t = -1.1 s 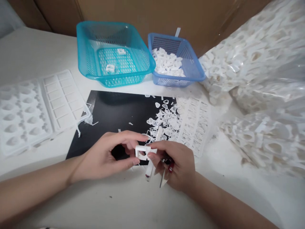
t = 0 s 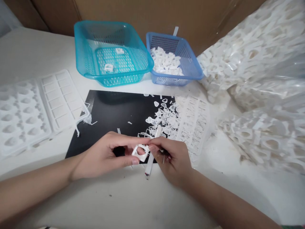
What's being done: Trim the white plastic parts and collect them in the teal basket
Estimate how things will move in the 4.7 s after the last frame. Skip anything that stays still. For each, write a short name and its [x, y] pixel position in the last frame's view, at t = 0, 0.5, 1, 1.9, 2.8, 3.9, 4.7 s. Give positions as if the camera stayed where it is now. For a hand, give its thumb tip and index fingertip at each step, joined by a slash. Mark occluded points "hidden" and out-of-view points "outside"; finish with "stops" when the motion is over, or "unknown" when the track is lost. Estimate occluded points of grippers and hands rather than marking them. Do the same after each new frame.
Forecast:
red-handled metal snips: [165, 154] [167, 154] [164, 164] [163, 167] [165, 161] [164, 150] [161, 149]
left hand: [137, 159]/[152, 141] [137, 159]/[150, 137] [136, 154]/[149, 138] [136, 154]/[148, 137] [136, 146]/[145, 143] [138, 152]/[150, 143] [138, 154]/[147, 145]
right hand: [150, 146]/[147, 150] [153, 146]/[150, 146] [145, 152]/[146, 148] [147, 153]/[144, 150] [145, 154]/[151, 151] [148, 144]/[146, 149] [148, 147]/[144, 147]

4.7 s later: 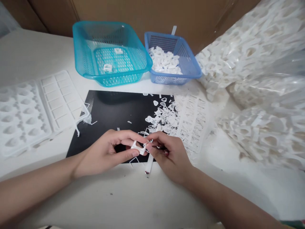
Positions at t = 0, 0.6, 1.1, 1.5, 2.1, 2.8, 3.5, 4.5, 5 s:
white plastic square frame part: [139, 148] [138, 144] [138, 143] [138, 144] [138, 143] [139, 144] [138, 140] [140, 145] [142, 148]
red-handled metal snips: [161, 148] [162, 134] [158, 142] [161, 140] [152, 144] [152, 145] [170, 143] [169, 145] [162, 157]
left hand: [138, 152]/[147, 143] [138, 151]/[146, 138] [138, 150]/[147, 138] [137, 149]/[148, 138] [138, 149]/[148, 134] [139, 148]/[148, 135] [137, 147]/[145, 126] [138, 155]/[141, 141] [139, 159]/[141, 147]
right hand: [147, 145]/[144, 146] [162, 141]/[154, 135] [159, 144]/[150, 142] [161, 142]/[153, 141] [151, 145]/[153, 136] [151, 147]/[154, 137] [151, 145]/[157, 136] [154, 145]/[158, 137] [150, 148]/[148, 146]

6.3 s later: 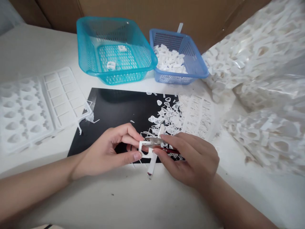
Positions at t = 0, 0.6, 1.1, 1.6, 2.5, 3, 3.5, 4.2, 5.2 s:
red-handled metal snips: [162, 146] [163, 146] [163, 146] [163, 146] [163, 146] [164, 146] [164, 146] [164, 146] [174, 140]
right hand: [156, 144]/[162, 140] [156, 145]/[163, 140] [156, 145]/[162, 140] [158, 145]/[161, 140] [155, 145]/[159, 141] [155, 144]/[159, 140] [154, 144]/[159, 140] [154, 144]/[159, 141] [163, 139]/[164, 136]

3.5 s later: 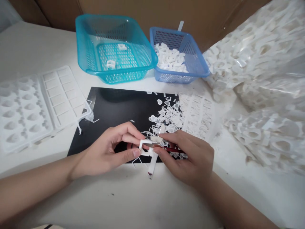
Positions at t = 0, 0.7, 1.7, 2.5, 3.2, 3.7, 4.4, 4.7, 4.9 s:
white plastic square frame part: [145, 148] [146, 148] [146, 148] [146, 146] [141, 130] [130, 94] [116, 48] stops
white plastic square frame part: hidden hidden hidden hidden hidden hidden hidden [181, 43] [164, 91]
red-handled metal snips: [164, 146] [164, 146] [174, 139] [170, 148] [175, 139] [219, 139] [192, 131] [196, 133] [203, 137]
left hand: [140, 150]/[143, 145] [140, 149]/[142, 147] [141, 150]/[142, 146] [141, 152]/[150, 139] [137, 140]/[141, 127] [119, 51]/[116, 38] [191, 64]/[192, 58] [193, 44]/[192, 36] [169, 95]/[160, 83]
right hand: [154, 144]/[159, 140] [154, 144]/[159, 140] [163, 139]/[165, 136] [152, 146]/[156, 151] [160, 139]/[160, 139] [205, 128]/[197, 149] [184, 128]/[177, 141] [191, 130]/[178, 141] [220, 124]/[182, 125]

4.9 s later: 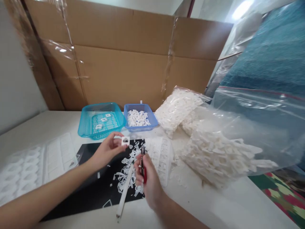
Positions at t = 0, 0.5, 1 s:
white plastic square frame part: [125, 141] [113, 167] [117, 174]
red-handled metal snips: [143, 164] [130, 163] [130, 175]
left hand: [127, 143]/[124, 136] [113, 170]/[111, 165] [113, 172]/[113, 182]
right hand: [142, 153]/[137, 160] [123, 165]/[123, 164] [119, 174]/[122, 181]

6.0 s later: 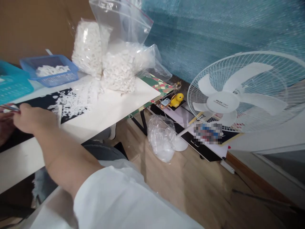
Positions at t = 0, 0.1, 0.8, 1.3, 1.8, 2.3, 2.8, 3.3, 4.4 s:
red-handled metal snips: [13, 109] [15, 108] [56, 98] [56, 102] [57, 103] [58, 104] [55, 104] stops
right hand: [13, 107]/[26, 118] [13, 106]/[27, 115] [46, 100]/[52, 102] [50, 105]/[54, 103] [52, 106]/[55, 104] [53, 108]/[56, 105] [52, 107]/[53, 104] [45, 109]/[50, 106] [45, 108]/[45, 110]

